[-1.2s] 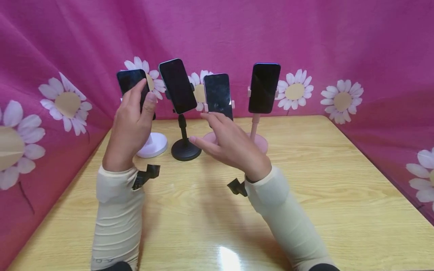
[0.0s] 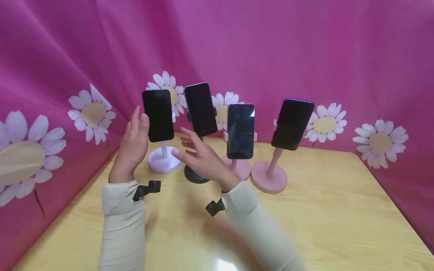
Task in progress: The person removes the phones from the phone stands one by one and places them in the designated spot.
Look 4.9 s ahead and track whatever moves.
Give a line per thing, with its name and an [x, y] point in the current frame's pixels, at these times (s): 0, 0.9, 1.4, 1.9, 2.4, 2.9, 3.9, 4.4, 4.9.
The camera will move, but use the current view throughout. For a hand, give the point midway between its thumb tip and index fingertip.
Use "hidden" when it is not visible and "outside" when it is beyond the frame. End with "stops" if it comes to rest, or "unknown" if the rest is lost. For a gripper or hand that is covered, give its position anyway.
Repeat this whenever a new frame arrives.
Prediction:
blue-edged smartphone: [159, 115] [159, 115] [159, 115] [156, 120] [155, 129] [158, 133] [159, 141] [168, 148] [179, 154]
white phone stand: [163, 145] [163, 145] [163, 145] [163, 150] [162, 155] [163, 159] [165, 168] [168, 174] [172, 178]
left hand: [149, 112] [153, 116] [153, 115] [152, 116] [155, 117] [157, 120] [159, 130] [167, 143] [176, 151]
right hand: [181, 139] [173, 135] [173, 129] [173, 131] [176, 136] [178, 139] [180, 144] [188, 149] [196, 153]

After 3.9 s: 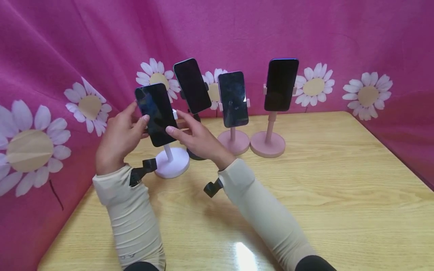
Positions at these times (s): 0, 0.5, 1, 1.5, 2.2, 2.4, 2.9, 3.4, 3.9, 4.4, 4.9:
blue-edged smartphone: [157, 114] [166, 120] [177, 123] [187, 126] [213, 125] [217, 125] [224, 125] stops
white phone stand: [167, 148] [171, 153] [175, 155] [191, 158] [218, 158] [221, 159] [225, 159] stops
left hand: [155, 109] [165, 121] [175, 126] [185, 128] [209, 126] [212, 127] [216, 131] [212, 135] [220, 136] [216, 140] [213, 141]
right hand: [177, 121] [185, 125] [193, 127] [204, 133] [229, 136] [233, 136] [239, 134] [234, 109] [219, 104] stops

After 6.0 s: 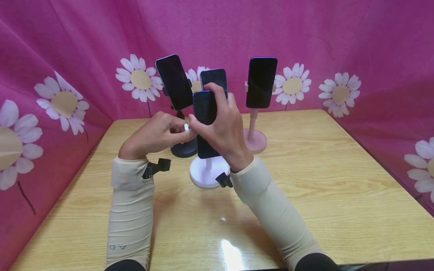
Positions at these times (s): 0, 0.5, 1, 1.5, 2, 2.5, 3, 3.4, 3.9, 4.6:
blue-edged smartphone: [210, 124] [213, 125] [216, 125] [216, 125] [211, 126] [225, 122] [259, 121] [280, 129] [300, 146] [311, 159]
white phone stand: [208, 158] [207, 158] [206, 154] [206, 155] [208, 157] [208, 151] [207, 148] stops
left hand: [194, 139] [192, 139] [198, 138] [201, 139] [202, 137] [208, 132] [203, 133] stops
right hand: [202, 103] [204, 103] [209, 102] [210, 104] [206, 106] [221, 102] [254, 103] [272, 112] [291, 130] [304, 144]

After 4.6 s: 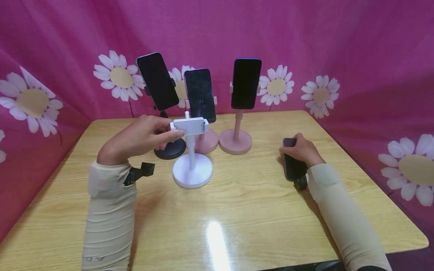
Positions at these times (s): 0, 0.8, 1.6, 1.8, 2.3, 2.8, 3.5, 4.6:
white phone stand: [191, 149] [190, 149] [190, 149] [190, 149] [186, 151] [164, 152] [129, 149] [110, 146]
left hand: [186, 138] [186, 136] [186, 133] [185, 132] [175, 136] [150, 132] [104, 128] [80, 127]

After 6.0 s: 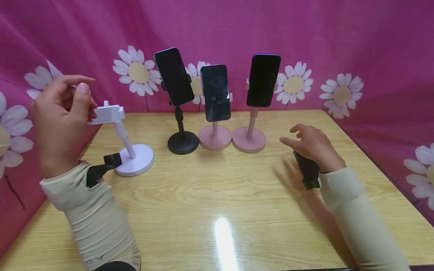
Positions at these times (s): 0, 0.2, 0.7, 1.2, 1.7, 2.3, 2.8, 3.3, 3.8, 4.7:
silver-edged smartphone: [174, 77] [174, 77] [174, 77] [174, 77] [174, 77] [174, 77] [176, 77] [174, 77] [173, 78] [172, 88]
black phone stand: [180, 120] [180, 120] [180, 120] [180, 120] [180, 120] [180, 120] [181, 119] [181, 119] [181, 120] [179, 132]
left hand: [98, 84] [115, 81] [150, 79] [161, 77] [165, 80] [169, 83] [167, 83] [168, 83] [168, 84] [170, 91]
right hand: [285, 135] [275, 127] [231, 109] [191, 89] [182, 89] [187, 95] [193, 95] [194, 95] [186, 98] [189, 101]

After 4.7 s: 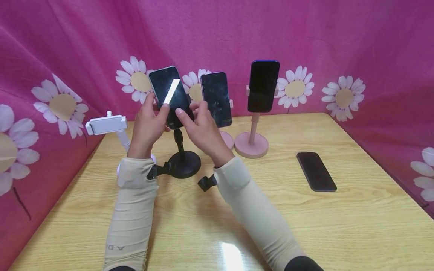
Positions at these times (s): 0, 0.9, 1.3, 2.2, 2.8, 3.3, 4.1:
silver-edged smartphone: [171, 97] [193, 111] [201, 113] [212, 115] stops
black phone stand: [179, 140] [196, 155] [203, 159] [211, 161] [210, 161] stops
left hand: [171, 99] [192, 115] [200, 118] [208, 123] [194, 121] [195, 122] [200, 124]
right hand: [189, 109] [207, 113] [215, 118] [225, 122] [230, 111] [232, 102] [214, 95]

